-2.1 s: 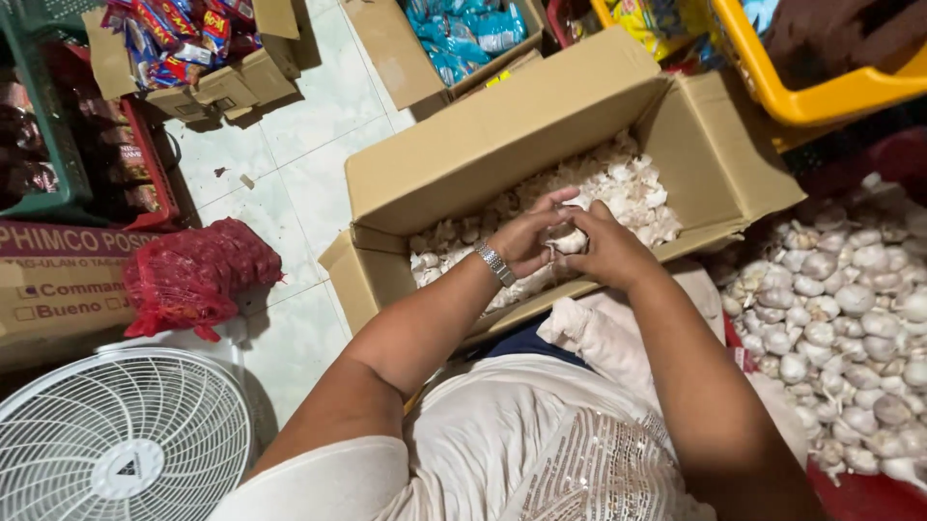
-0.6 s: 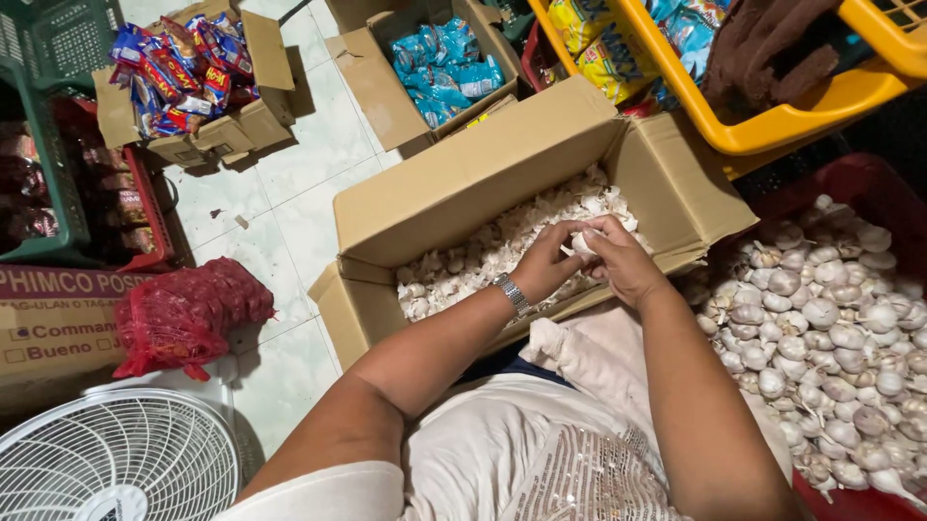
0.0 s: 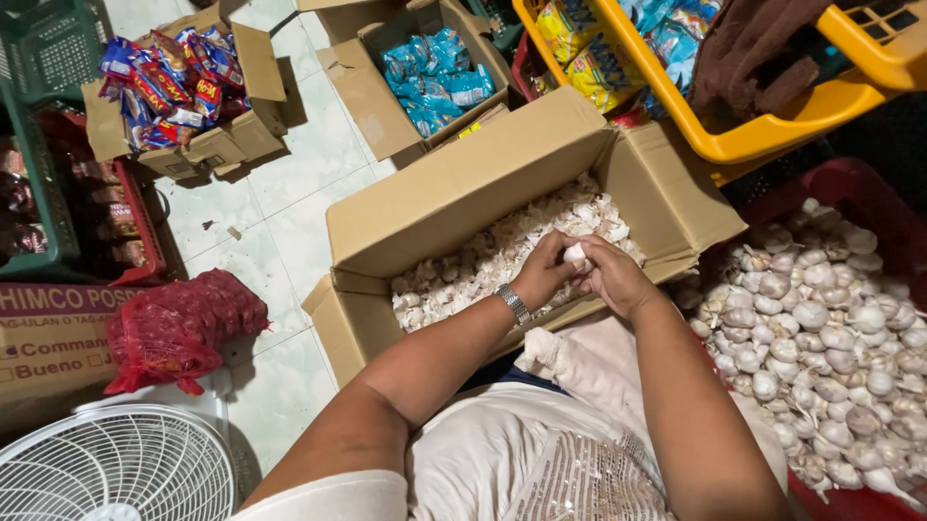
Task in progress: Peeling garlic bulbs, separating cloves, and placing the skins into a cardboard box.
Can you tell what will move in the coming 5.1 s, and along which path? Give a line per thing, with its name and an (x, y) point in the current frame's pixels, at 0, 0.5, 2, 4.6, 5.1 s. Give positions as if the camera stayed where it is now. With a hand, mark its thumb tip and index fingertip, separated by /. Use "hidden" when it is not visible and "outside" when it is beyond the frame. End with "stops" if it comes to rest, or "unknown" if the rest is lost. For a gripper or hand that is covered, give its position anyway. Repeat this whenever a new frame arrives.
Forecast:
white garlic bulb: (577, 255) (608, 246) (569, 276) hidden hidden
left hand: (581, 266)/(578, 245) (572, 261)/(577, 249) (557, 265)/(558, 269) unknown
right hand: (583, 245)/(568, 240) (612, 255)/(603, 228) (578, 296)/(566, 251) unknown

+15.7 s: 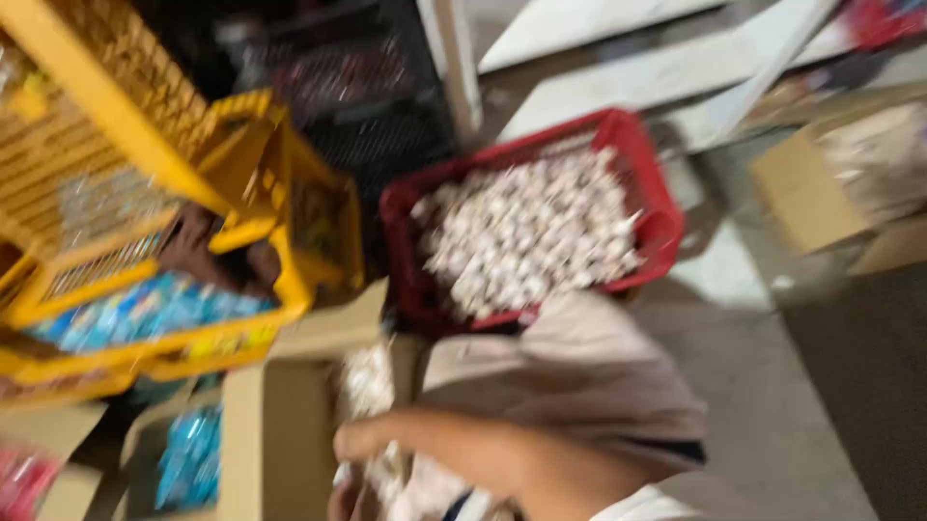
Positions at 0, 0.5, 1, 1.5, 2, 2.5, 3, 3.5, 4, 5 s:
small garlic piece: hidden hidden hidden hidden (358, 433) (383, 421) (363, 384) (365, 407) stops
left hand: (370, 498)/(363, 475) (371, 449)/(363, 441) (454, 444)/(447, 433) (439, 497)/(430, 477) (375, 439)/(344, 412) (394, 435)/(376, 409) (375, 430)/(368, 416) (377, 406)/(350, 393) (361, 409)/(359, 406) (365, 407)/(354, 396)
right hand: (351, 459)/(356, 464) (373, 396)/(359, 391) (381, 402)/(374, 400) (376, 395)/(367, 395) (384, 419)/(356, 426) (394, 417)/(393, 408) (361, 383)/(366, 393) (352, 402)/(352, 388) (357, 400)/(348, 401) (356, 398)/(337, 385)

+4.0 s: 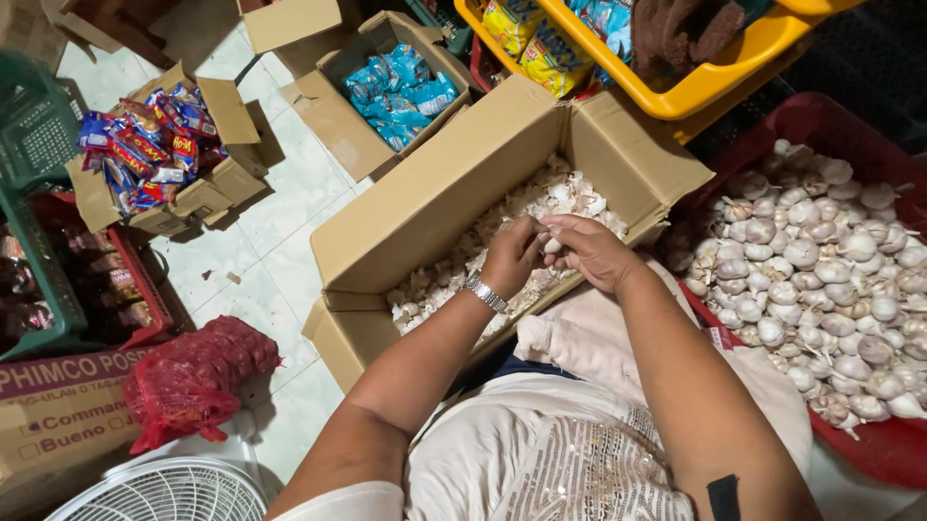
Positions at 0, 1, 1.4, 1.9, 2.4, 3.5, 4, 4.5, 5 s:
small garlic piece: (552, 245) (543, 240) (539, 238) (508, 303) (524, 273) hidden hidden hidden hidden
left hand: (547, 239)/(546, 235) (533, 237)/(533, 220) (539, 243)/(535, 230) (518, 276)/(524, 263) (507, 235)/(526, 227) (512, 288)/(521, 272) (454, 277)/(452, 262) (474, 291)/(459, 282) (480, 315)/(484, 301)
right hand: (554, 231)/(541, 221) (559, 229)/(553, 201) (544, 241)/(540, 230) (543, 237)/(540, 206) (518, 289)/(505, 267) (773, 206)/(823, 193) (559, 247)/(556, 240) (560, 242)/(568, 225) (566, 248)/(571, 234)

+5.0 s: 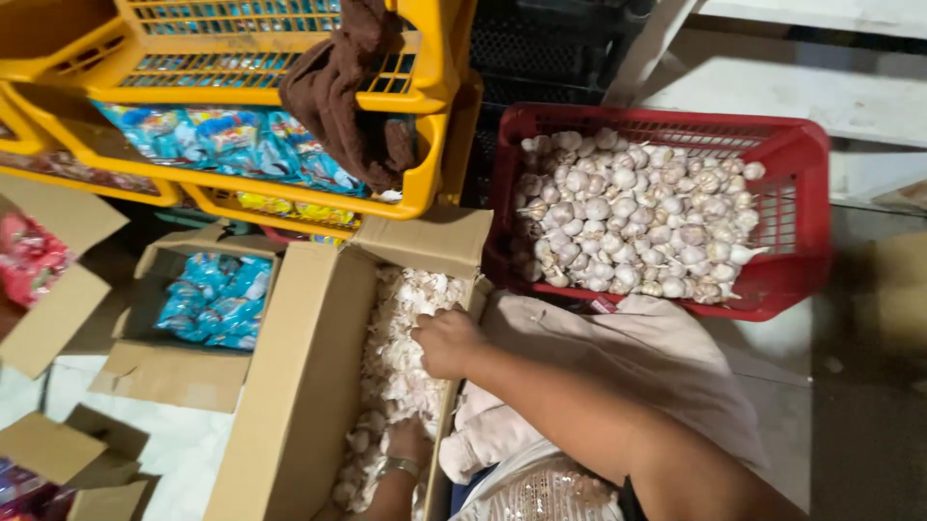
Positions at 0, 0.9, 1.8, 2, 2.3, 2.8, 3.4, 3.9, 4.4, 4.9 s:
small white garlic bulb: hidden (393, 394) (413, 390) (409, 390) (401, 384) stops
left hand: (425, 435)/(421, 419) (379, 391)/(388, 392) (416, 400)/(396, 378) (409, 398)/(398, 383) (398, 393)/(383, 378) (405, 402)/(389, 381) (405, 399)/(391, 383) (402, 388)/(388, 374) (388, 393)/(385, 386) (399, 394)/(386, 379)
right hand: (428, 357)/(424, 340) (399, 416)/(385, 396) (400, 379)/(391, 378) (399, 393)/(393, 384) (411, 396)/(391, 370) (417, 405)/(395, 378) (400, 385)/(395, 385) (413, 397)/(379, 364) (401, 383)/(387, 365) (410, 398)/(388, 371)

